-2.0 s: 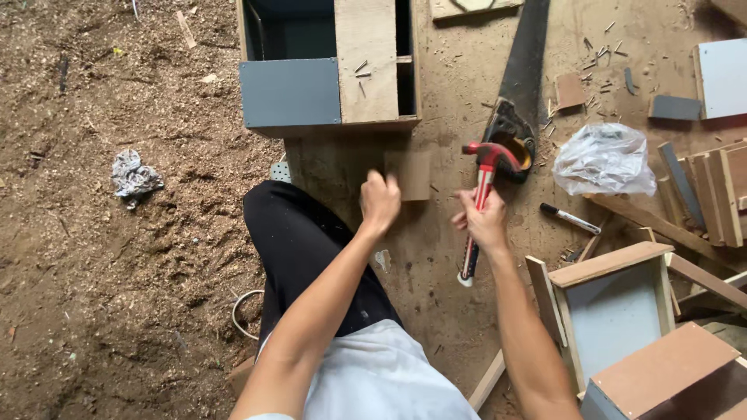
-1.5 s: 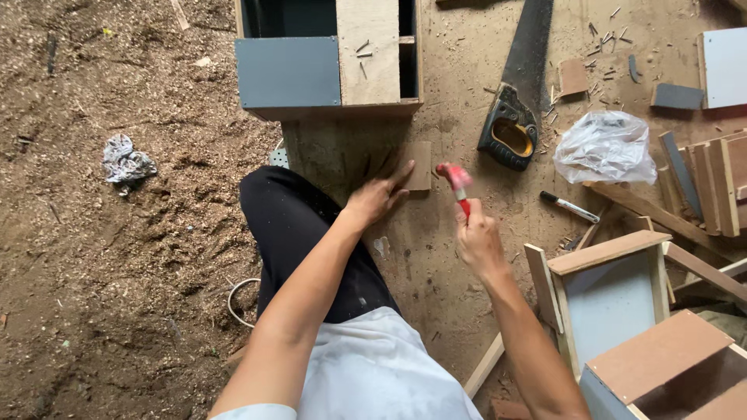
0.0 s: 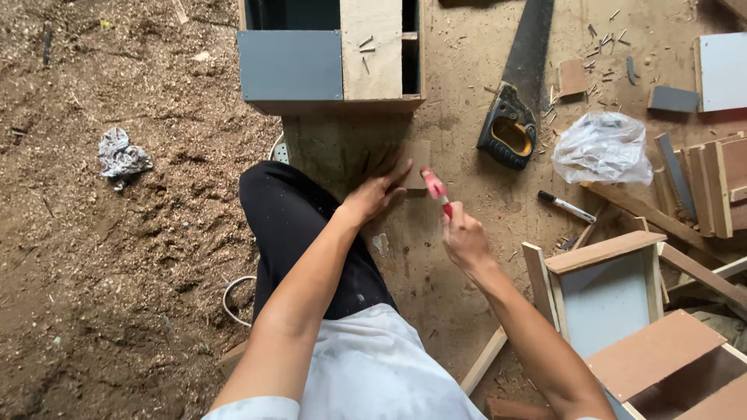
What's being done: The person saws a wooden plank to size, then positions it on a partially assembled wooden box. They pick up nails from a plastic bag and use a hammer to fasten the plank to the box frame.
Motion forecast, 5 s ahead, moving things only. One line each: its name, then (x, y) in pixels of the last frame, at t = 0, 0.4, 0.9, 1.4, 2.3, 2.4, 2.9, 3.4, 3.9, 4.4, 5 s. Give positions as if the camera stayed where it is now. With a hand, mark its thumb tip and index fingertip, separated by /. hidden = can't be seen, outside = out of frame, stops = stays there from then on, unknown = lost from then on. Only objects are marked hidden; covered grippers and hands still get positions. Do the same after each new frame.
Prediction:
red claw hammer: (447, 208) (452, 202) (437, 197) (450, 202) (429, 200) (440, 196) (425, 192) (419, 195) (457, 194) (436, 206) (436, 206)
small square plywood piece: (407, 165) (403, 158) (403, 157) (395, 151) (416, 176) (420, 175) (416, 177) (414, 181) (411, 172) (418, 216) (456, 122)
left hand: (405, 193)/(410, 163) (403, 186)/(403, 157) (402, 188)/(402, 157) (405, 183)/(381, 159) (412, 199)/(407, 174) (412, 198)/(406, 174) (412, 199)/(407, 175) (413, 200)/(405, 176) (398, 207)/(397, 158) (384, 234)/(426, 189) (361, 75)/(323, 34)
right hand: (444, 212)/(448, 216) (447, 197)/(454, 204) (448, 197)/(450, 204) (454, 195)/(456, 204) (446, 181)/(435, 196) (450, 183)/(438, 197) (435, 190)/(440, 197) (435, 187)/(438, 192) (465, 176)/(460, 189) (437, 192)/(427, 193) (468, 139)/(473, 120)

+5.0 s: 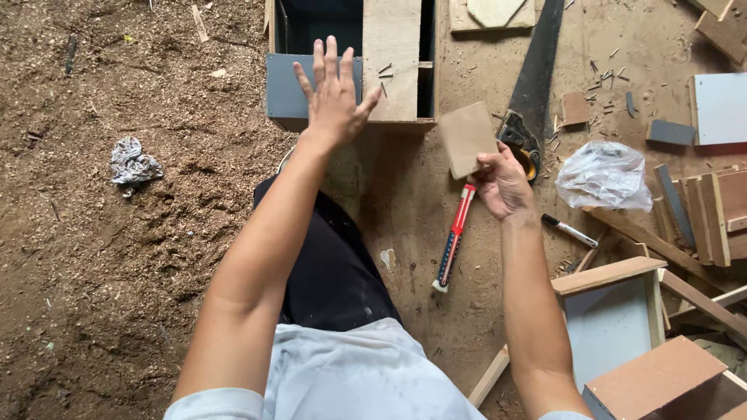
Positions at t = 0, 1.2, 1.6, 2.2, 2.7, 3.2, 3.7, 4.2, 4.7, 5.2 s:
small square plywood piece: (469, 139) (460, 130) (452, 144) (445, 140) (461, 119) (461, 140) (463, 137) (470, 143) (444, 129) (441, 136)
partly assembled wooden box with gray panel: (354, 57) (356, 90) stops
left hand: (380, 89)/(346, 49) (366, 116)/(343, 89) (367, 118)/(345, 89) (367, 120)/(345, 91) (367, 118)/(345, 88) (367, 119)/(344, 88) (366, 119)/(344, 88) (366, 119)/(345, 89) (366, 119)/(344, 89) (361, 116)/(344, 90)
right hand: (481, 155)/(486, 137) (469, 137)/(493, 121) (457, 121)/(452, 112) (448, 115)/(450, 106) (470, 134)/(467, 119) (454, 155)/(480, 137) (466, 153)/(485, 140) (479, 135)/(485, 120) (453, 111)/(451, 105) (445, 121)/(450, 110)

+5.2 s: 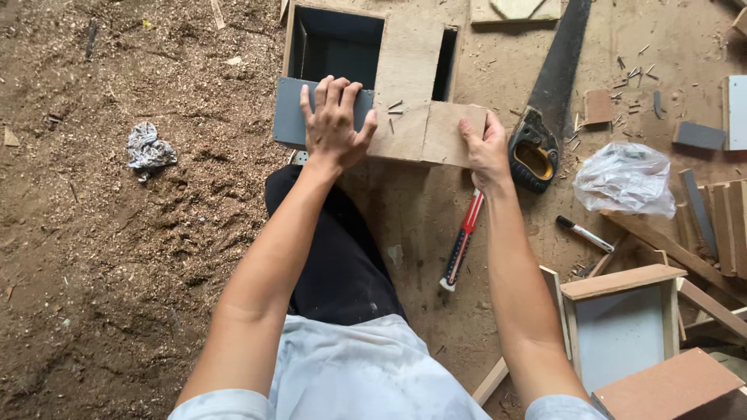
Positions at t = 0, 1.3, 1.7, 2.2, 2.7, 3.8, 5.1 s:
red claw hammer: (470, 216) (470, 216) (474, 217) (506, 215) (488, 231) (480, 221) (468, 211)
left hand: (372, 112)/(356, 85) (431, 148)/(438, 129) stops
right hand: (458, 119)/(464, 108) (487, 137)/(494, 133) (468, 207)/(491, 196) (504, 194)/(502, 185) (478, 217)/(479, 220) (467, 216)/(475, 217) (467, 212)/(474, 217)

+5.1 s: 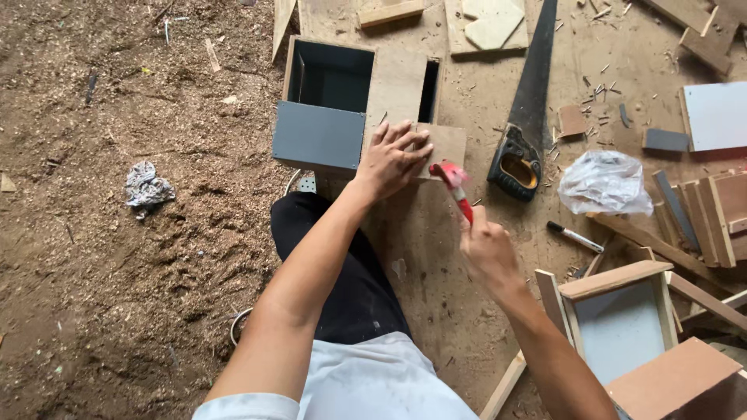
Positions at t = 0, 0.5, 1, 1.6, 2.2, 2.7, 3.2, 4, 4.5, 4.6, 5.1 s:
red claw hammer: (466, 210) (478, 212) (462, 209) (466, 213) (466, 237) (446, 245) (445, 236) stops
small metal nail: hidden hidden hidden hidden hidden (382, 140) (382, 140) (382, 140) (389, 134) (401, 130) (418, 141)
left hand: (422, 161)/(430, 146) (422, 162)/(430, 149) (421, 162)/(429, 147) (419, 161)/(429, 147) (408, 158)/(419, 128) (375, 114)/(361, 103) (414, 159)/(355, 110) (362, 125)/(348, 103) (364, 128)/(362, 123) (381, 135)/(378, 129) (417, 142)/(416, 139)
right hand: (463, 216)/(470, 220) (469, 216)/(471, 222) (462, 214)/(467, 220) (457, 215)/(461, 222) (466, 235)/(455, 246) (441, 238)/(443, 254) (436, 158)/(447, 147) (398, 153)/(402, 146) (387, 138)/(389, 138) (401, 132)/(400, 134) (421, 142)/(419, 143)

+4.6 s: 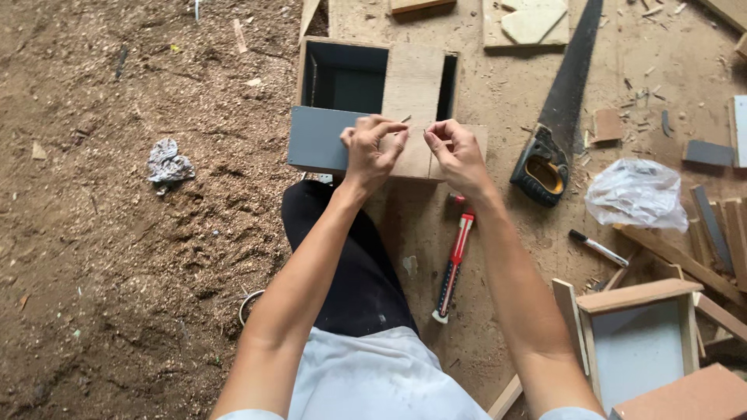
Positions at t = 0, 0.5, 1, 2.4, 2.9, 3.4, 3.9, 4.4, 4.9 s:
red claw hammer: (460, 244) (460, 244) (464, 239) (489, 207) (485, 203) (473, 208) (472, 203) (485, 202) (504, 192)
small metal nail: (425, 131) (442, 144) (441, 162) (440, 166) (441, 163) (437, 164) (438, 164) (437, 171) (437, 171)
left hand: (404, 135)/(401, 128) (441, 146)/(440, 142) (434, 165)/(434, 162) (431, 169)/(435, 164) (433, 169)/(437, 163) (433, 170)/(438, 163) (434, 170)/(437, 165) (432, 179)/(440, 153) (430, 187)/(439, 123)
right hand: (425, 133)/(424, 135) (445, 146)/(443, 146) (457, 224)/(479, 214) (478, 204)/(476, 202) (472, 201)/(474, 196) (469, 215)/(474, 203) (468, 212)/(472, 205) (478, 205)/(480, 200) (494, 185)/(494, 195)

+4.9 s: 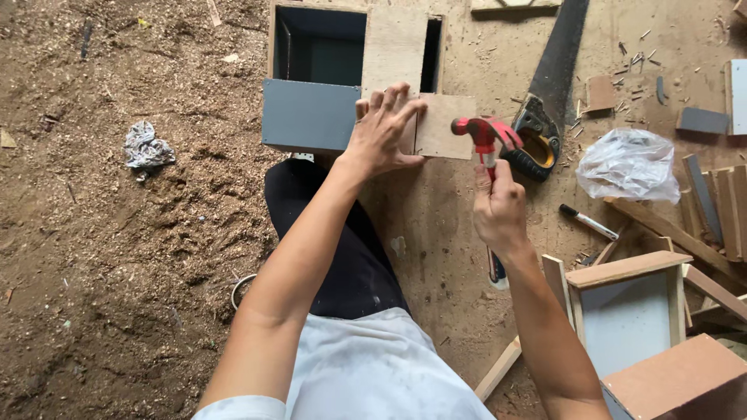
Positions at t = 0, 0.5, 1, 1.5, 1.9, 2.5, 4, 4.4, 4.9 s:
red claw hammer: (489, 173) (469, 186) (467, 188) (459, 188) (470, 193) (471, 191) (449, 190) (453, 190) (476, 201)
right hand: (480, 165)/(481, 176) (459, 184)/(460, 189) (457, 187)/(460, 187) (451, 191)/(456, 193) (458, 191)/(462, 187) (458, 193)/(458, 196) (445, 194)/(448, 195) (450, 193)/(449, 193) (456, 195)/(450, 197)

